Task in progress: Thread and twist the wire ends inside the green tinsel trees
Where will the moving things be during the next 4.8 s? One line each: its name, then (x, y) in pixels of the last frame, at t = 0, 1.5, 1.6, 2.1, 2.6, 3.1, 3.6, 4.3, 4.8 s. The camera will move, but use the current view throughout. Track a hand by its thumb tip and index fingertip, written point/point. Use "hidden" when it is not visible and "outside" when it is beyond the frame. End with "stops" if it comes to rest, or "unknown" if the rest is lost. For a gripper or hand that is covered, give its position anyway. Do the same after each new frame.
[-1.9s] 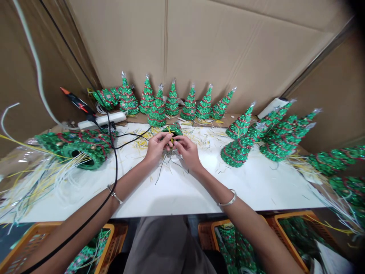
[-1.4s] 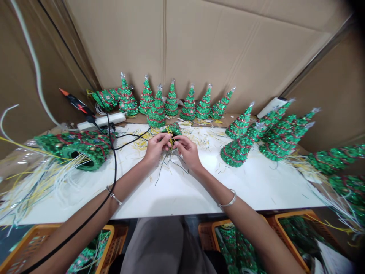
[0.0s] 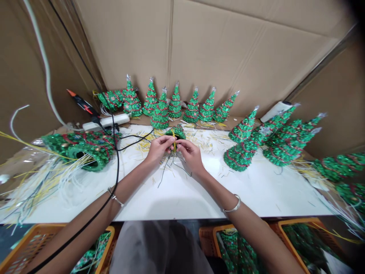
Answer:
bunch of yellow wire ends: (175, 142) (176, 137) (174, 135) (168, 137) stops
left hand: (177, 139)/(176, 140) (179, 136)/(177, 137) (176, 136)/(174, 137) (170, 137)/(170, 137) (170, 138)/(169, 138) (170, 138)/(170, 138) (170, 137)/(170, 137) (169, 138)/(168, 138) (167, 137)/(166, 138)
right hand: (178, 146)/(175, 143) (152, 160)/(153, 163) (153, 161)/(153, 164) (171, 140)/(174, 140) (172, 141)/(170, 138) (171, 141)/(169, 140) (171, 141)/(169, 141) (168, 141)/(167, 142) (168, 142)/(166, 141)

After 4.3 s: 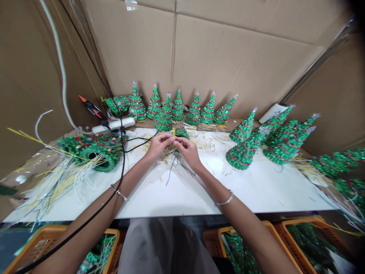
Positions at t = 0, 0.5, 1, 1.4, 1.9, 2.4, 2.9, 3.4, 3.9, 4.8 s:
bunch of yellow wire ends: (174, 137) (172, 137) (172, 137) (169, 137) (169, 138) (166, 135) (170, 137) (171, 138) stops
left hand: (176, 138)/(174, 139) (174, 138)/(172, 139) (175, 138)/(172, 139) (171, 138)/(169, 139) (171, 138)/(169, 138) (168, 136)/(167, 137) (172, 135)/(171, 135) (173, 136)/(172, 137) (173, 136)/(172, 136) (174, 140)/(174, 140)
right hand: (174, 142)/(173, 143) (174, 142)/(172, 142) (162, 157)/(161, 158) (161, 158)/(162, 160) (161, 158)/(162, 159) (165, 148)/(163, 150) (173, 141)/(173, 138) (175, 141)/(171, 139) (174, 142)/(172, 140) (172, 143)/(172, 149)

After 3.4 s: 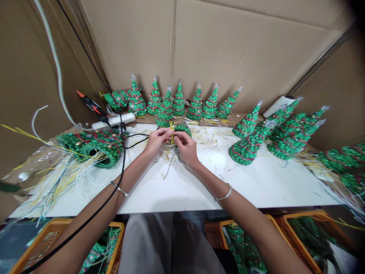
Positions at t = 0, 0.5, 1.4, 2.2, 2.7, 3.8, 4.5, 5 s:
bunch of yellow wire ends: (172, 133) (172, 133) (175, 133) (177, 135) (181, 136) (169, 131) stops
left hand: (174, 131)/(173, 132) (174, 132)/(173, 132) (175, 136)/(176, 136) (178, 137)/(177, 137) (182, 140)/(182, 140) (171, 131)/(170, 131) (174, 134)/(174, 134) (174, 132)/(173, 132)
right hand: (176, 137)/(173, 135) (175, 138)/(173, 136) (173, 139)/(173, 145) (162, 151)/(161, 152) (164, 151)/(162, 151) (179, 132)/(177, 134) (175, 136)/(177, 137) (178, 133)/(179, 135)

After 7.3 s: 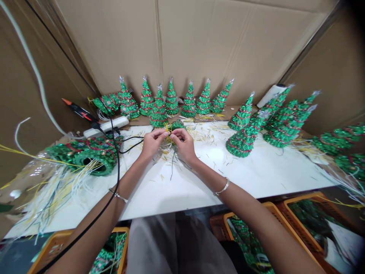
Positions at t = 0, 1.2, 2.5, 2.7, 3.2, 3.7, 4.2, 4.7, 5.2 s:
bunch of yellow wire ends: (168, 132) (169, 132) (173, 139) (172, 139) (173, 137) (167, 131) stops
left hand: (169, 133)/(169, 134) (171, 134)/(171, 134) (172, 138)/(175, 137) (173, 137)/(175, 137) (174, 137)/(175, 138) (169, 132)/(169, 132) (169, 133)/(169, 132) stops
right hand: (172, 135)/(172, 134) (171, 136)/(170, 135) (173, 129)/(175, 134) (174, 130)/(177, 134) (175, 128)/(174, 129) (172, 132)/(175, 134) (169, 137)/(170, 138) (171, 137)/(170, 139) (169, 137)/(166, 139)

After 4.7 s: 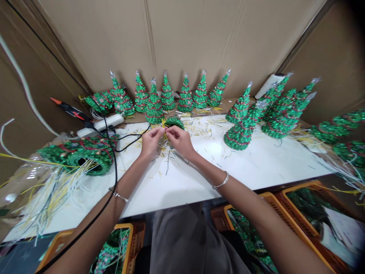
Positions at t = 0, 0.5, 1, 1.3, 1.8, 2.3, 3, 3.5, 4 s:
right hand: (167, 133)/(166, 135) (165, 133)/(162, 135) (167, 134)/(165, 137) (170, 150)/(166, 152) (163, 142)/(162, 145) (165, 133)/(166, 134) (168, 132)/(166, 132) (171, 133)/(167, 135) (175, 146)/(173, 149)

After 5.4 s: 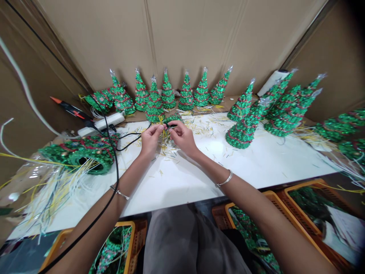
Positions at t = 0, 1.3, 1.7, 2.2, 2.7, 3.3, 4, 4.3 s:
right hand: (169, 130)/(167, 126) (170, 136)/(164, 132) (171, 136)/(165, 132) (170, 133)/(167, 132) (165, 134)/(167, 137) (168, 131)/(171, 134) (170, 128)/(169, 128) (168, 130)/(167, 130)

